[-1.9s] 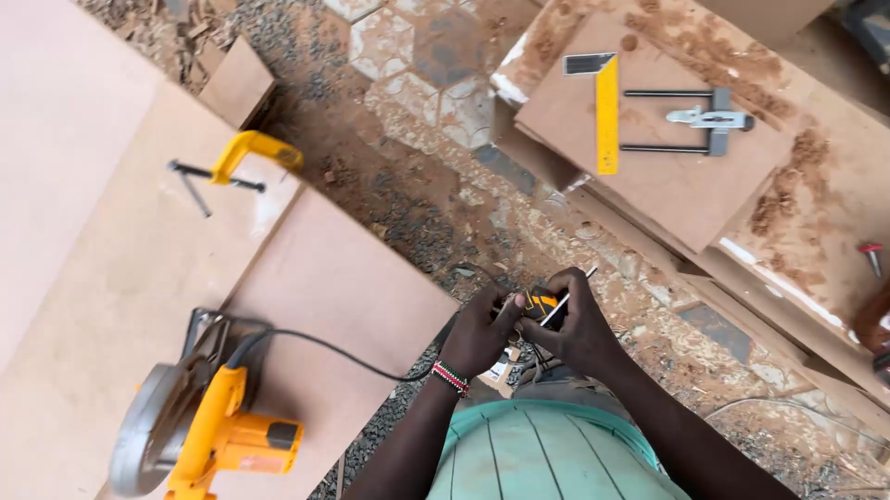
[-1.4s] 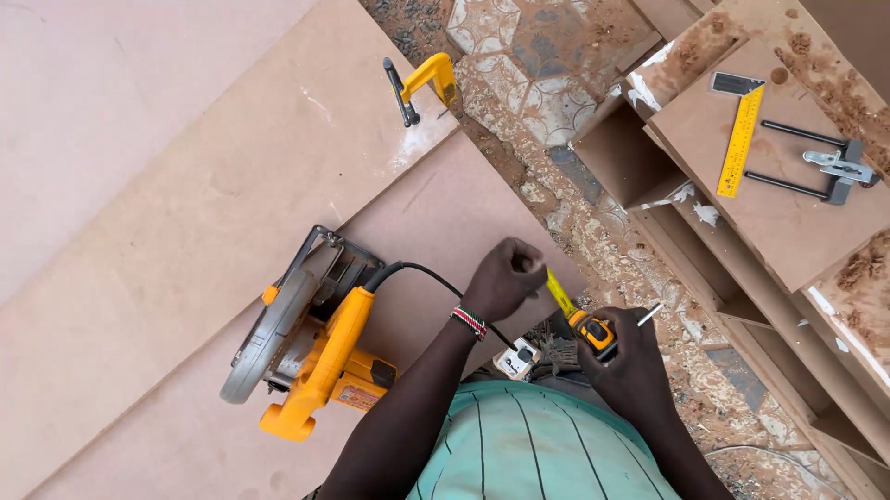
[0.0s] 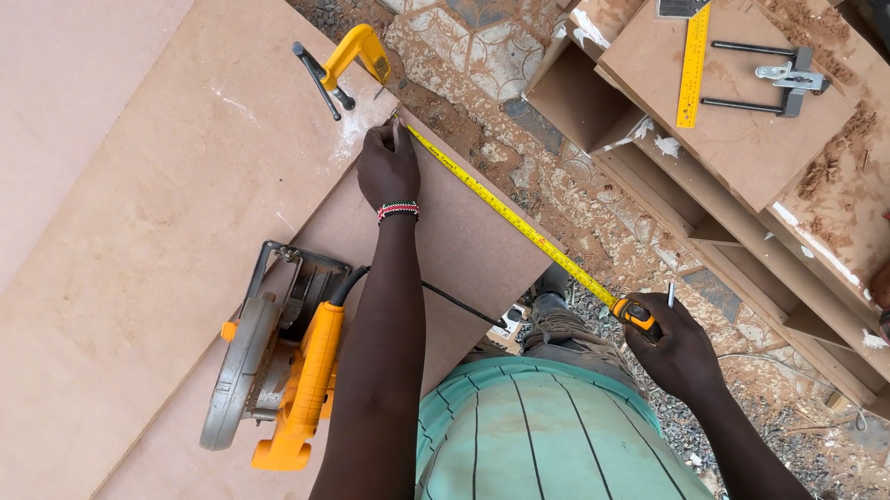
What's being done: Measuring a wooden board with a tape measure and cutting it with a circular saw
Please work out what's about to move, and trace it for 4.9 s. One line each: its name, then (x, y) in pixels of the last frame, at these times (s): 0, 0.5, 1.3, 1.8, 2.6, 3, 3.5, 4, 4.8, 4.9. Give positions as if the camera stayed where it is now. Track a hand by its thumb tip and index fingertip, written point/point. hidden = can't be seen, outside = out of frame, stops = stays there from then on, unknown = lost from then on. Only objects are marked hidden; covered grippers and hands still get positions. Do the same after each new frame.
yellow and black tape measure: (637, 318) (648, 342) outside outside outside outside outside outside outside outside
pencil: (670, 294) (682, 290) (418, 486) outside outside outside outside outside outside outside
left hand: (400, 122)/(400, 136) (423, 135)/(421, 149) outside/(438, 490) outside outside outside outside outside outside outside
right hand: (628, 325)/(632, 296) (637, 335)/(634, 307) outside outside outside outside outside outside outside outside

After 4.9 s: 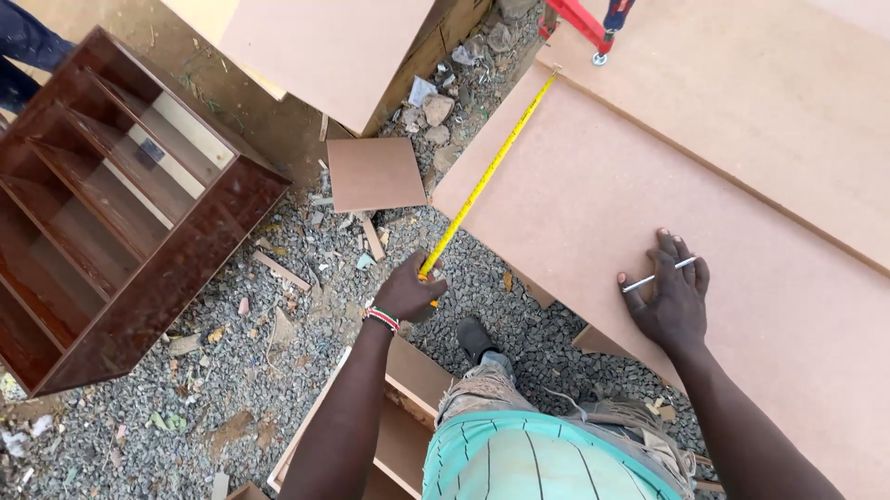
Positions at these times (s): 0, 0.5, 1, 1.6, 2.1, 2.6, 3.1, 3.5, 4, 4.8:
yellow and black tape measure: (428, 289) (652, 428) outside outside outside outside outside outside outside hidden
pencil: (659, 274) (799, 416) outside outside outside outside outside outside outside outside
left hand: (445, 283)/(437, 270) (646, 387)/(629, 351) outside outside outside outside outside outside outside outside
right hand: (618, 277)/(647, 257) (763, 417)/(770, 387) outside outside outside outside outside outside outside outside

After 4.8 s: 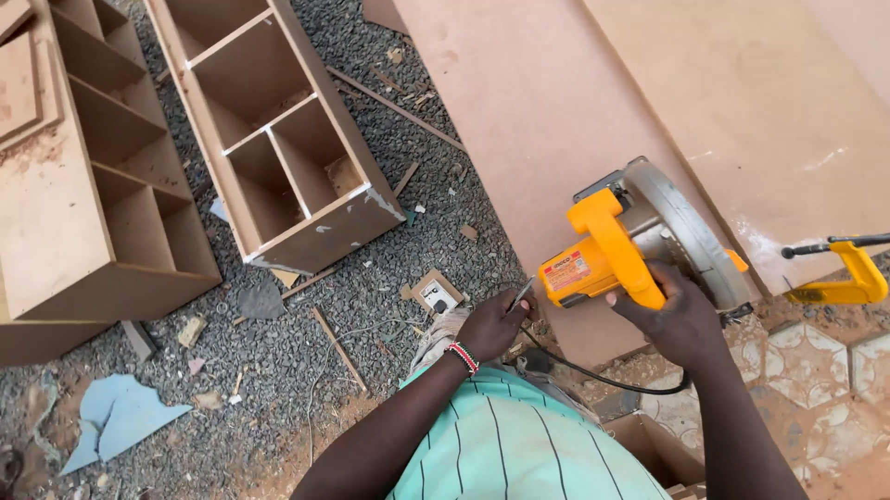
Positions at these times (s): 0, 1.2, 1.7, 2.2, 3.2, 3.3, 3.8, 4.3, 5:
pencil: (520, 294) (438, 297) (596, 369) (630, 397) (599, 374) (596, 372) (582, 357) (602, 296) (845, 266)
yellow corded circular saw: (640, 246) (668, 301) (729, 395) (743, 411) (711, 401) (714, 399) (707, 372) (714, 341) (710, 336)
left hand: (523, 293)/(534, 301) (453, 295)/(445, 300) (612, 372)/(582, 396) (649, 425)/(611, 394) (622, 394)/(583, 375) (617, 392)/(579, 371) (605, 375)/(568, 361) (619, 321)/(614, 305) (829, 258)/(821, 252)
right hand: (615, 296)/(626, 273) (674, 363)/(675, 344) (745, 474)/(732, 456) (763, 496)/(760, 466) (718, 486)/(717, 447) (717, 482)/(716, 444) (708, 447)/(706, 414) (716, 397)/(712, 380) (698, 377)/(703, 351)

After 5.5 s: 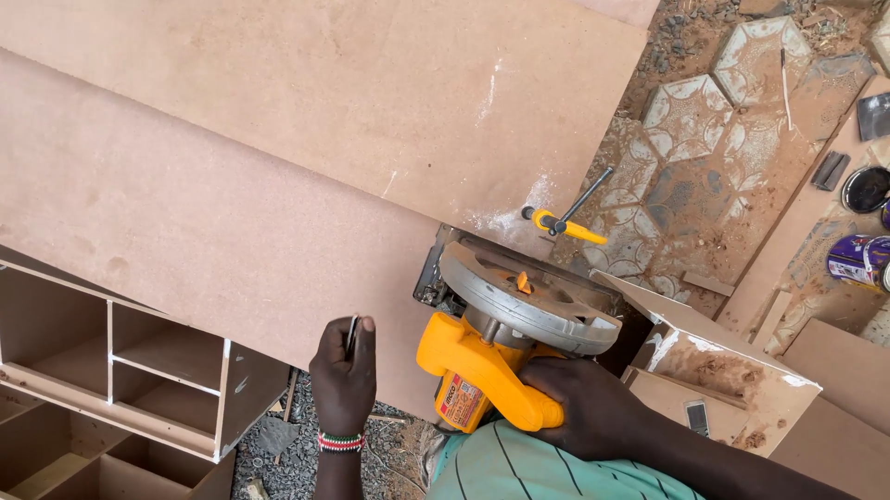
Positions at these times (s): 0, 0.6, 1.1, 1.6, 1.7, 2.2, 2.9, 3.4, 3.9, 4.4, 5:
pencil: (350, 336) (457, 417) (373, 380) (377, 353) (378, 353) (359, 381) (221, 314) (127, 177) (150, 175) (144, 173) (136, 175)
yellow corded circular saw: (503, 333) (465, 310) (377, 290) (280, 273) (259, 262) (164, 217) (115, 195) (154, 186) (169, 184) (147, 187) (148, 190)
left hand: (366, 324)/(368, 329) (467, 422)/(463, 415) (371, 378)/(373, 376) (378, 363)/(380, 366) (381, 362)/(381, 368) (361, 381)/(364, 395) (219, 315)/(234, 306) (145, 202)/(91, 161) (167, 187)/(118, 165) (169, 188)/(115, 165) (159, 193)/(109, 169)
right hand: (520, 433)/(514, 394) (496, 394)/(492, 368) (409, 328)/(405, 323) (292, 286)/(315, 277) (271, 273)/(296, 269) (171, 237)/(184, 225) (103, 231)/(127, 204) (237, 146)/(239, 175) (183, 180)/(220, 182) (138, 196)/(194, 228) (176, 210)/(207, 240)

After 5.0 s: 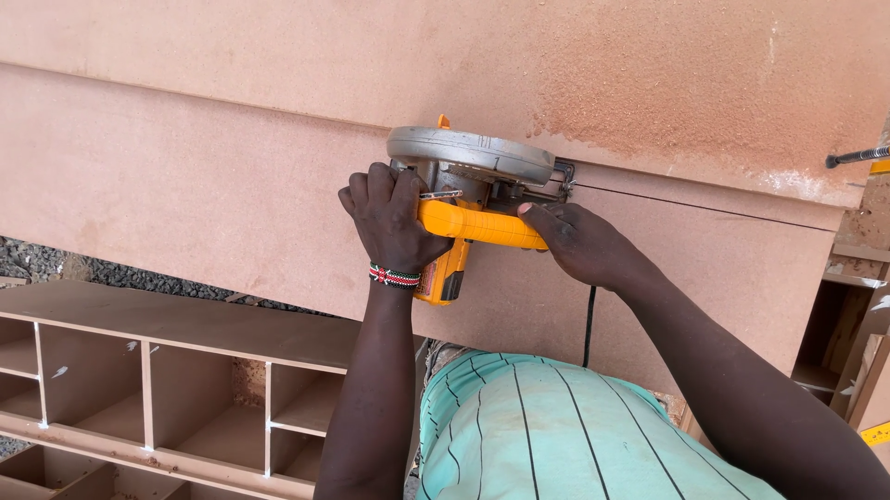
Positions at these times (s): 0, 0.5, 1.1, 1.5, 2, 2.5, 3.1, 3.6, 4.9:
right hand: (533, 207)/(529, 242) (487, 191)/(501, 205) (477, 212)/(475, 193) (489, 194)/(491, 185) (494, 188)/(507, 177) (470, 205)/(486, 181) (493, 201)/(497, 211) (498, 201)/(501, 213) (516, 199)/(516, 154)

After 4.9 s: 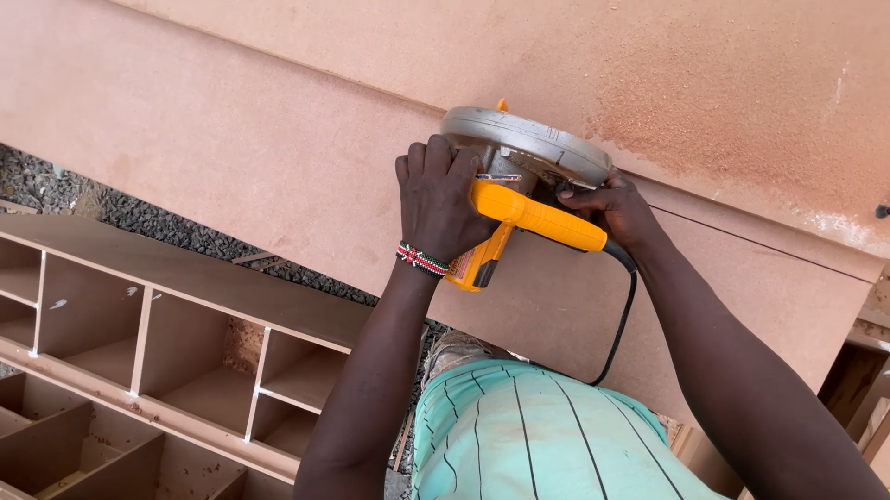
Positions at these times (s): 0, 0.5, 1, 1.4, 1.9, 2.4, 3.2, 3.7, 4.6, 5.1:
pencil: (498, 178) (290, 230) (198, 180) (201, 176) (216, 171) (217, 166) (92, 179) (86, 170) (77, 165) outside
yellow corded circular saw: (517, 190) (500, 197) (527, 208) (527, 212) (445, 174) (322, 120) (136, 50) (43, 14) outside outside
left hand: (500, 202)/(477, 171) (295, 230)/(310, 227) (198, 189)/(188, 170) (200, 184)/(185, 163) (204, 173)/(187, 157) (209, 168)/(186, 151) (106, 163)/(122, 183) (104, 166)/(116, 185) (86, 167)/(92, 184) outside
right hand: (559, 199)/(564, 155) (522, 259)/(528, 203) (560, 265)/(555, 257) (553, 268)/(554, 252) (462, 226)/(463, 218) (334, 167)/(335, 154) (152, 87)/(158, 81) (53, 52)/(70, 40) outside outside

